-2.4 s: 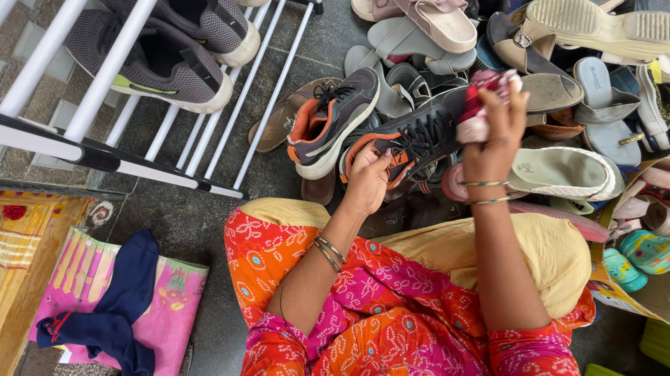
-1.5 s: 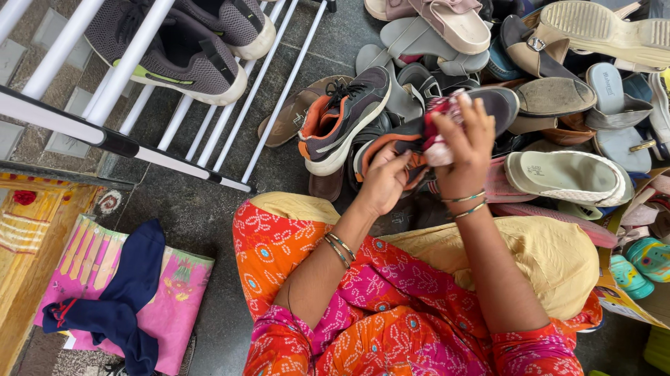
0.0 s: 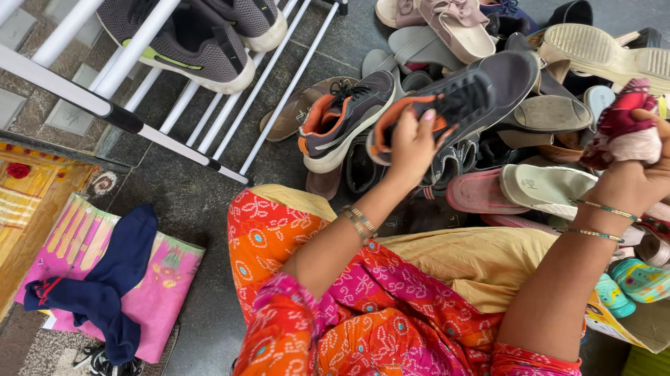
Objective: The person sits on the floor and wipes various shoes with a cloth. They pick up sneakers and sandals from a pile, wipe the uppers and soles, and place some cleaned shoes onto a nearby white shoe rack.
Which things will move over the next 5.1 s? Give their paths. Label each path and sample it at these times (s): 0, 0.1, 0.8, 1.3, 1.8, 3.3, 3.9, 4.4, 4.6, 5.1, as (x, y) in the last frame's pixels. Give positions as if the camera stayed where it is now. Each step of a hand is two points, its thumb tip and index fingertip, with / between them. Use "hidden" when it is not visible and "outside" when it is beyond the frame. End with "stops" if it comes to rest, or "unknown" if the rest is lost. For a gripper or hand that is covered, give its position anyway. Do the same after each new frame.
red and white patterned cloth: (624, 127) (626, 127) (568, 123) (525, 126) (427, 124) (343, 152) (428, 119) (405, 106) (452, 89) (425, 96)
grey and orange sneaker: (456, 107) (489, 94) (521, 101) stops
grey and orange sneaker: (347, 118) (347, 118) (353, 117) (356, 116) (385, 131) (395, 135) (374, 131) (383, 129) (394, 127) (395, 108)
left hand: (432, 113)/(438, 106) (462, 100)/(469, 97) (337, 79)/(323, 74) (351, 111)/(331, 74) (383, 150)/(364, 107) (396, 177)/(407, 160) (386, 164)/(396, 150) (380, 150)/(379, 127) (381, 144)/(382, 118) (368, 134)/(364, 106)
right hand: (617, 139)/(632, 116) (628, 134)/(644, 116) (574, 125)/(589, 113) (527, 131)/(536, 116) (431, 143)/(432, 113) (346, 192)/(328, 177) (429, 131)/(436, 106) (410, 126)/(397, 103) (459, 113)/(452, 81) (420, 120)/(412, 99)

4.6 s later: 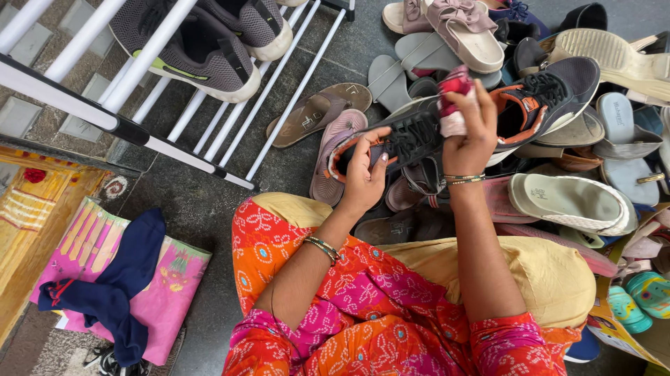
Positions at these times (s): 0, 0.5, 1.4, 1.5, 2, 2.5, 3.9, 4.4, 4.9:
red and white patterned cloth: (456, 100) (430, 108) (384, 141) (383, 154) (398, 207) (409, 144) (434, 168) (442, 141) (464, 146)
grey and orange sneaker: (400, 138) (400, 119) (381, 115) (382, 115) (388, 123) (373, 121) (398, 141) (393, 142) (399, 138)
left hand: (386, 155)/(387, 130) (373, 145)/(370, 118) (354, 142)/(352, 128) (353, 142)/(353, 127) (381, 167)/(367, 137) (383, 159)/(392, 144) (368, 176)/(376, 166) (350, 161)/(361, 151) (347, 165)/(350, 161)
right hand: (465, 125)/(457, 93) (425, 132)/(416, 111) (389, 165)/(373, 139) (385, 183)/(370, 159) (408, 216)/(404, 208) (407, 172)/(396, 148) (444, 183)/(438, 170) (434, 161)/(436, 150) (454, 158)/(457, 149)

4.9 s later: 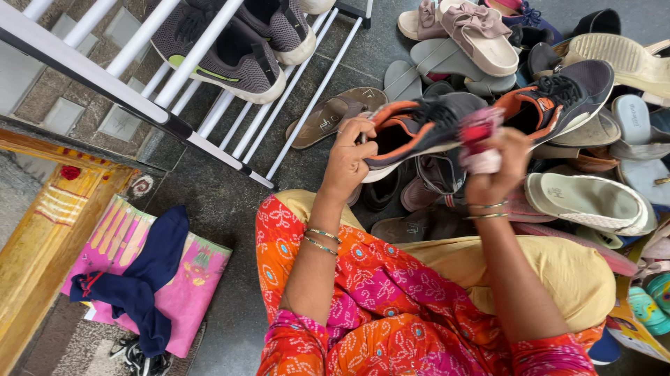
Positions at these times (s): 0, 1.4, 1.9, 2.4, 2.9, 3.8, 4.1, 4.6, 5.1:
red and white patterned cloth: (481, 140) (469, 131) (460, 128) (371, 171) (498, 129) (486, 148) (480, 146) (481, 161) (480, 158)
grey and orange sneaker: (419, 131) (412, 126) (408, 149) (433, 144) (411, 152) (363, 111) (349, 127) (385, 80) (386, 124)
left hand: (366, 157)/(370, 152) (408, 163)/(398, 168) (422, 185)/(419, 182) (429, 199)/(424, 184) (430, 177)/(425, 179) (330, 120)/(340, 117) (336, 117)/(342, 114) (337, 109)/(343, 110) (396, 113)/(386, 101)
right hand: (471, 151)/(474, 142) (471, 148)/(471, 116) (462, 145)/(467, 117) (388, 184)/(367, 176) (508, 133)/(504, 115) (499, 138)/(494, 125) (489, 137)/(488, 127) (491, 146)/(493, 137) (491, 153)/(494, 136)

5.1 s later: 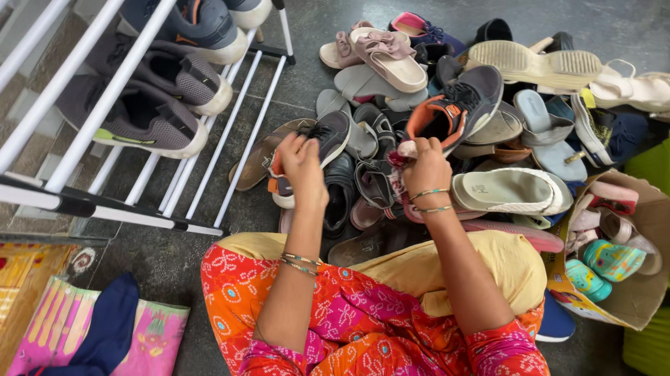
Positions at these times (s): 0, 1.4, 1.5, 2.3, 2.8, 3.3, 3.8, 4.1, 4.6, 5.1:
red and white patterned cloth: (404, 167) (488, 132) (486, 130) (411, 127) (431, 146) (419, 148) (418, 161) stops
grey and orange sneaker: (456, 111) (352, 151) (348, 146) (363, 149) (343, 156) (346, 173) (351, 173) (347, 162) (352, 169) (356, 155)
grey and orange sneaker: (314, 151) hidden hidden (298, 159) (298, 159) (298, 159) (310, 160) (305, 153) (307, 153) (306, 165)
left hand: (318, 140)/(308, 131) (341, 131)/(347, 127) (337, 135)/(343, 130) (334, 161)/(347, 157) (332, 168)/(337, 162) (328, 178)/(324, 166) (281, 169)/(269, 155) (283, 171)/(282, 160) (293, 178)/(288, 158) (262, 168)/(261, 150)
right hand: (413, 161)/(412, 145) (501, 127)/(518, 119) (501, 128)/(520, 119) (414, 143)/(414, 118) (437, 141)/(435, 136) (393, 168)/(393, 152) (300, 221)/(308, 175) (291, 214)/(297, 178) (302, 206)/(306, 188) (322, 216)/(325, 203)

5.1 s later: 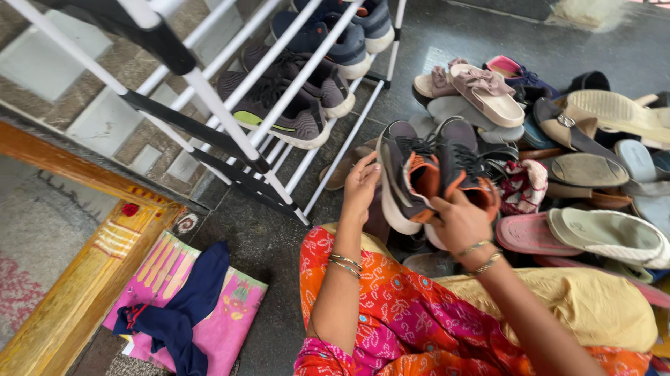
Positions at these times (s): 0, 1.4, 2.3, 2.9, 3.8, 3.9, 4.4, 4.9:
red and white patterned cloth: (521, 186) (521, 186) (521, 186) (524, 176) (547, 158) (524, 157) (529, 144) (465, 168)
grey and orange sneaker: (463, 169) outside hidden hidden hidden hidden (321, 26) (321, 26)
grey and orange sneaker: (406, 173) (224, 68) (246, 57) stops
black velcro shoe: hidden (411, 216) (411, 216) (411, 216) (417, 192) (413, 190) (432, 167) (472, 152)
left hand: (378, 165)/(378, 150) (357, 176)/(335, 151) (352, 154)/(333, 134) (364, 156)/(364, 156) (410, 199)/(415, 208) (408, 199)/(412, 205) (427, 186)/(429, 180) (424, 168)/(447, 174)
right hand: (428, 217)/(433, 206) (287, 44)/(258, 27) (288, 78)/(310, 22) (541, 179)/(556, 172) (567, 166)/(596, 150) (543, 170)/(566, 152) (544, 154)/(550, 131) (469, 196)/(465, 174)

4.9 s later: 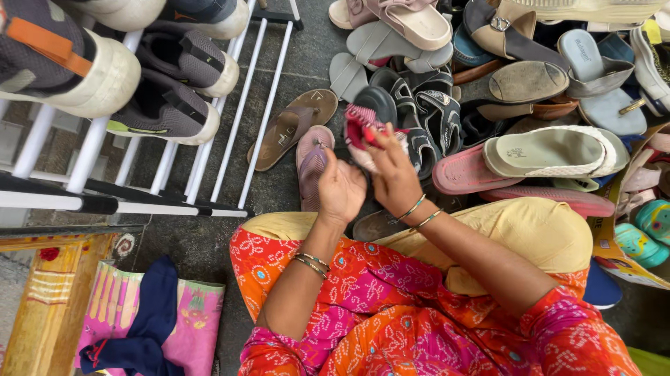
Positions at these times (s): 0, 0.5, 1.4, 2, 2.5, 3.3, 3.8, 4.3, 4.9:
red and white patterned cloth: (368, 138) (408, 119) (397, 112) (371, 185) (353, 132) (393, 124) (343, 190) (368, 183) (386, 123)
black velcro shoe: (374, 117) (368, 131) (357, 130) (306, 126) (327, 126) (343, 136) (299, 126) (345, 122) (351, 136)
left hand: (326, 147)/(350, 150) (335, 150)/(362, 142) (321, 152)/(343, 143) (272, 150)/(292, 133) (304, 154)/(324, 139) (312, 161)/(328, 155) (266, 152)/(278, 135) (319, 153)/(333, 148) (349, 155)/(359, 151)
right hand: (378, 170)/(367, 147) (413, 142)/(409, 112) (407, 126)/(420, 102) (386, 194)/(371, 188) (346, 170)/(356, 140) (397, 138)/(412, 105) (360, 198)/(343, 184) (378, 162)/(368, 166) (391, 146)/(401, 116)

